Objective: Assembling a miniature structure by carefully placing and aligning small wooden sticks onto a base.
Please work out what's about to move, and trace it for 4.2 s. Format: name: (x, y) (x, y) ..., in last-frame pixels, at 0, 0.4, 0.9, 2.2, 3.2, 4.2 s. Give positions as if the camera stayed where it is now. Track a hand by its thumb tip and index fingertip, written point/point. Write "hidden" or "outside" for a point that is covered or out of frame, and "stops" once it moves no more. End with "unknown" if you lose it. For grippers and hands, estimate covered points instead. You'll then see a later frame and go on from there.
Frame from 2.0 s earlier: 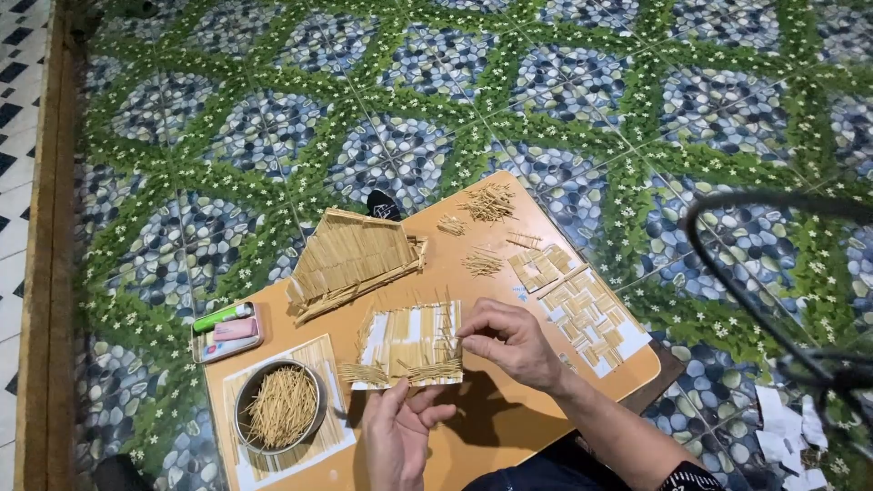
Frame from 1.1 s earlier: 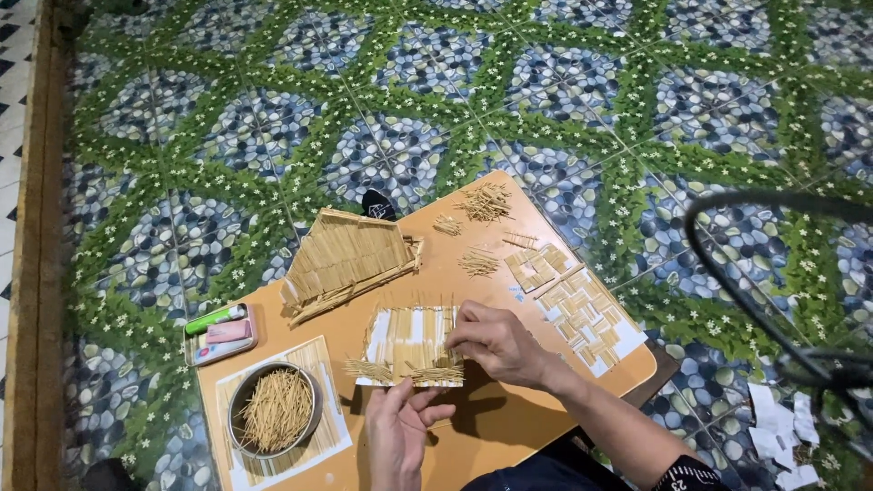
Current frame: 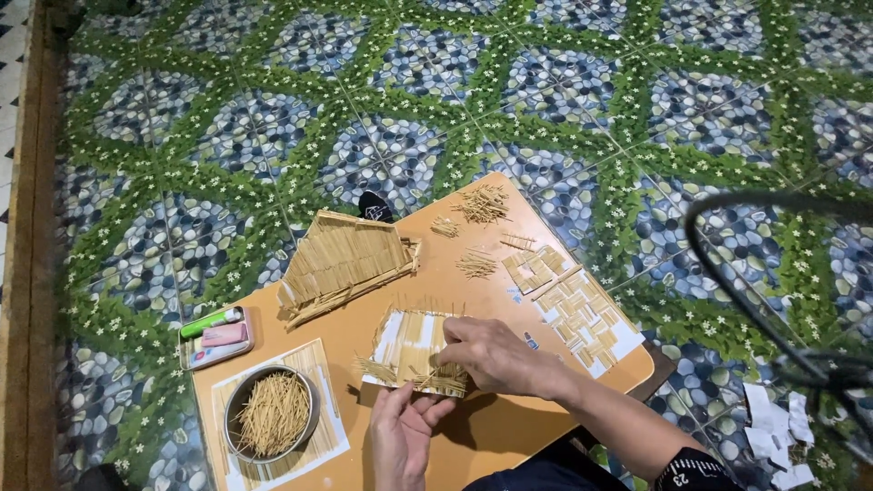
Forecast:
small stick platform with fence on white paper base: (415, 349) (413, 348) (412, 343) (411, 338) (408, 336) (413, 331)
left hand: (406, 388)/(402, 389) (408, 385)/(404, 380) (416, 388)/(420, 372) (435, 412)/(429, 385) (445, 410)/(442, 382) (447, 408)/(444, 374)
right hand: (454, 356)/(443, 361) (454, 348)/(445, 349) (460, 348)/(448, 349) (458, 359)/(452, 358) (448, 358)/(451, 358) (457, 360)/(442, 333)

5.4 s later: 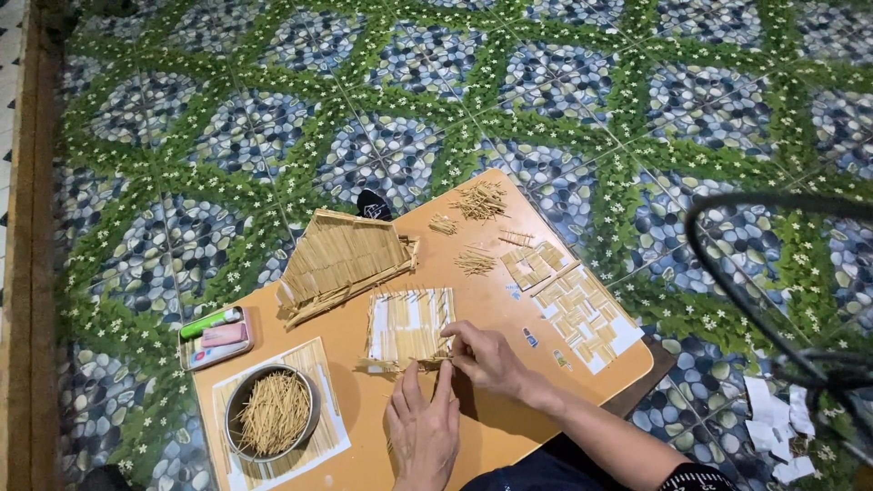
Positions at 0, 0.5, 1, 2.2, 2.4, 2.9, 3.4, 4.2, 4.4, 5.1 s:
small stick platform with fence on white paper base: (411, 327) (408, 325) (401, 335) (397, 334) stops
left hand: (455, 403)/(446, 363) (439, 399)/(436, 372) (436, 400)/(429, 375) (407, 383)/(386, 353) (410, 383)/(392, 354) (425, 379)/(419, 364) (418, 384)/(415, 366) (382, 401)/(381, 387) (407, 412)/(407, 403) (427, 410)/(419, 408)
right hand: (456, 358)/(445, 335) (454, 358)/(445, 338) (442, 365)/(442, 358) (447, 359)/(447, 358) (447, 360)/(448, 357) (445, 360)/(442, 358) (444, 359)/(440, 355) (450, 383)/(453, 386) (450, 392)/(444, 392) (445, 404)/(440, 395)

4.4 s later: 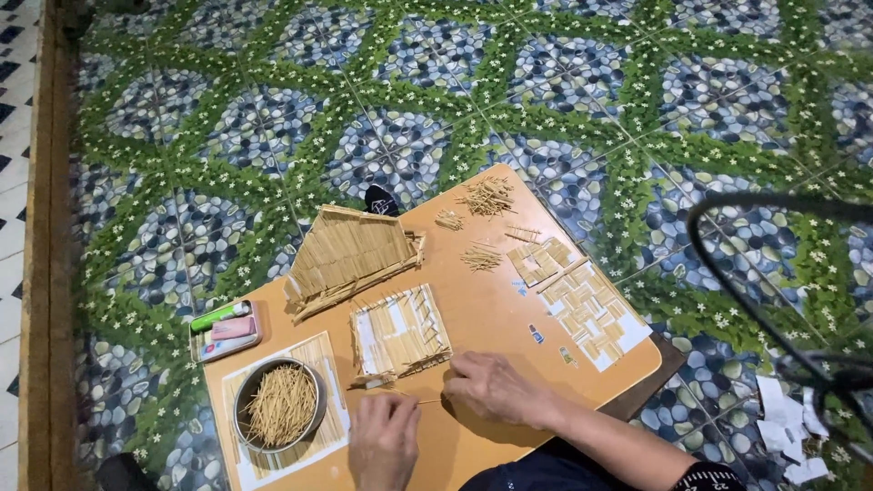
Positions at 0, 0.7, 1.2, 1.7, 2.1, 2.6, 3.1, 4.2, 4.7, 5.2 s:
left hand: (414, 409)/(414, 400) (435, 407)/(427, 405) (425, 396)/(424, 391) (421, 394)/(420, 382) (430, 392)/(423, 363) (433, 392)/(424, 361) stops
right hand: (458, 390)/(451, 390) (452, 401)/(446, 393) (455, 390)/(457, 390) (449, 366)/(452, 367) (445, 362)/(445, 365) (441, 362)/(439, 358) (450, 361)/(437, 349) (444, 349)/(450, 348) (445, 345)/(451, 355) (454, 349)/(455, 350)

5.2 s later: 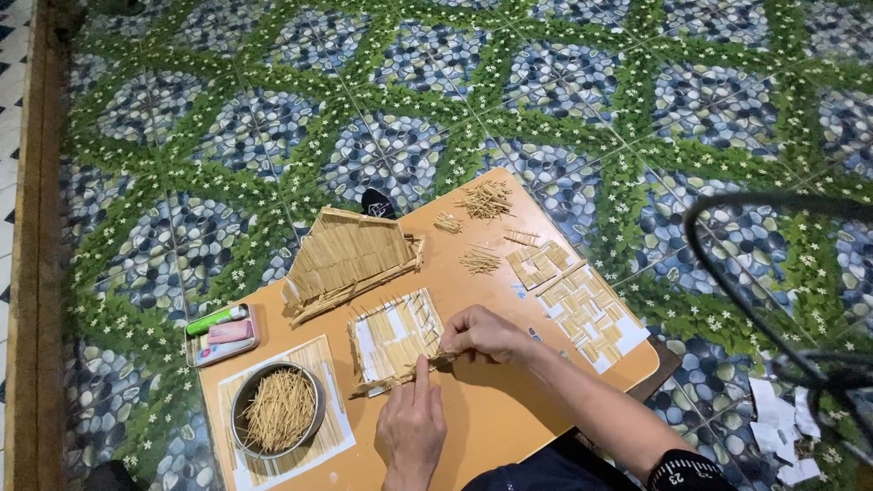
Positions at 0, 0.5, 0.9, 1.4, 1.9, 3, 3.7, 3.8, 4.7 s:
left hand: (433, 389)/(418, 357) (433, 388)/(419, 357) (433, 389)/(418, 358) (432, 389)/(418, 358) (433, 390)/(426, 361) (443, 394)/(432, 366) (440, 393)/(433, 366) (436, 398)/(433, 364) (420, 365)/(418, 352)
right hand: (450, 349)/(451, 350) (451, 350)/(450, 351) (451, 348)/(446, 354) (448, 360)/(450, 358) (449, 361)/(444, 359) (444, 362)/(448, 364) (443, 362)/(445, 361) (445, 360)/(445, 360) (440, 368)/(439, 359)

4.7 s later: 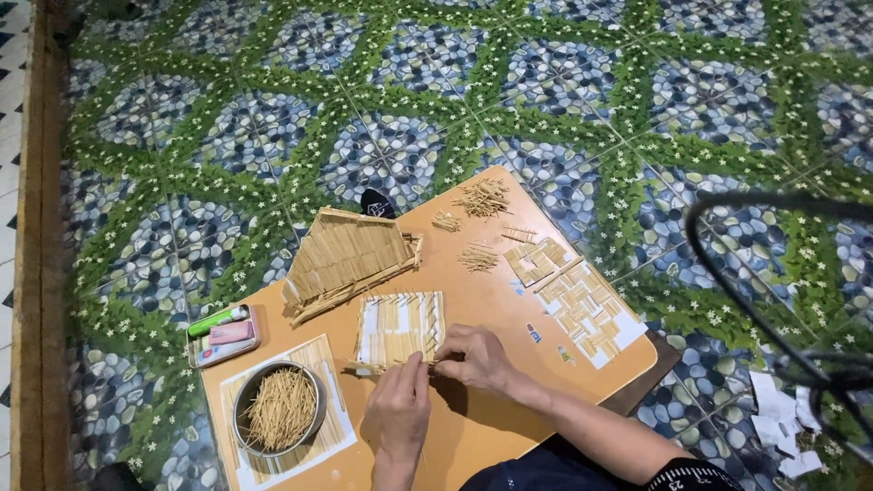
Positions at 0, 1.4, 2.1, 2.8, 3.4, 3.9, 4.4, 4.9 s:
left hand: (420, 367)/(418, 354) (420, 364)/(416, 362) (399, 398)/(380, 380) (410, 393)/(408, 368) (443, 447)/(437, 417) (432, 474)/(424, 484) (465, 487)/(469, 477) (485, 449)/(481, 446)
right hand: (439, 370)/(438, 361) (441, 363)/(444, 365) (439, 365)/(430, 360) (443, 361)/(430, 360) (504, 433)/(506, 404) (537, 458)/(541, 446) (515, 461)/(511, 447) (520, 440)/(529, 438)

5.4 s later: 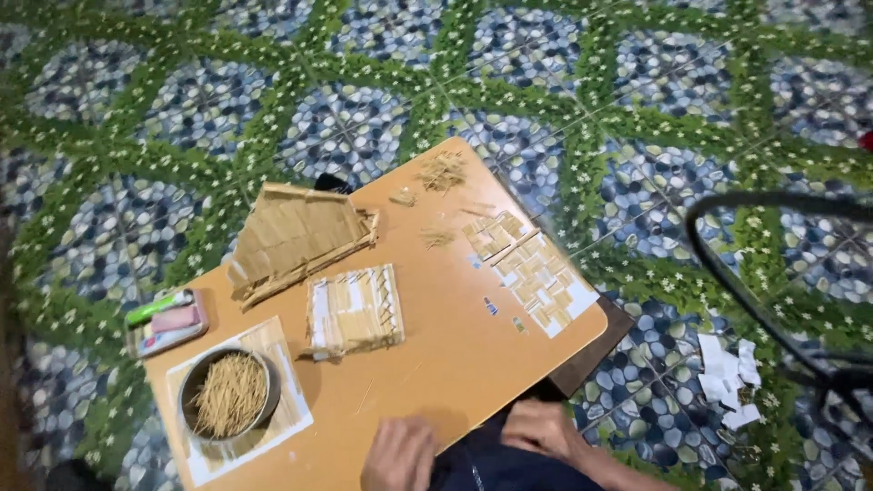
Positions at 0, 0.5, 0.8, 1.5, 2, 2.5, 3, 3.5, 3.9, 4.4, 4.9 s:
small stick platform with fence on white paper base: (353, 311) (353, 311) (353, 311) (353, 311) (353, 311) (362, 316) (372, 317) (382, 335) (374, 343) (371, 346) (362, 348)
left hand: (438, 449)/(437, 434) (446, 481)/(450, 472) (435, 452)/(434, 441) (381, 369)/(374, 342) (378, 377)/(359, 349) (357, 386)/(314, 378) (364, 383)/(348, 371) (376, 375)/(385, 383) (366, 384)/(381, 382) (368, 388)/(383, 368) (370, 391)/(377, 389)
right hand: (500, 439)/(504, 440) (485, 430)/(483, 417) (451, 409)/(453, 411) (418, 354)/(397, 341) (420, 339)/(405, 336) (403, 327)/(403, 329) (406, 331)/(408, 327) (419, 344)/(419, 344) (442, 327)/(416, 309) (443, 347)/(438, 341) (441, 353)/(431, 348)

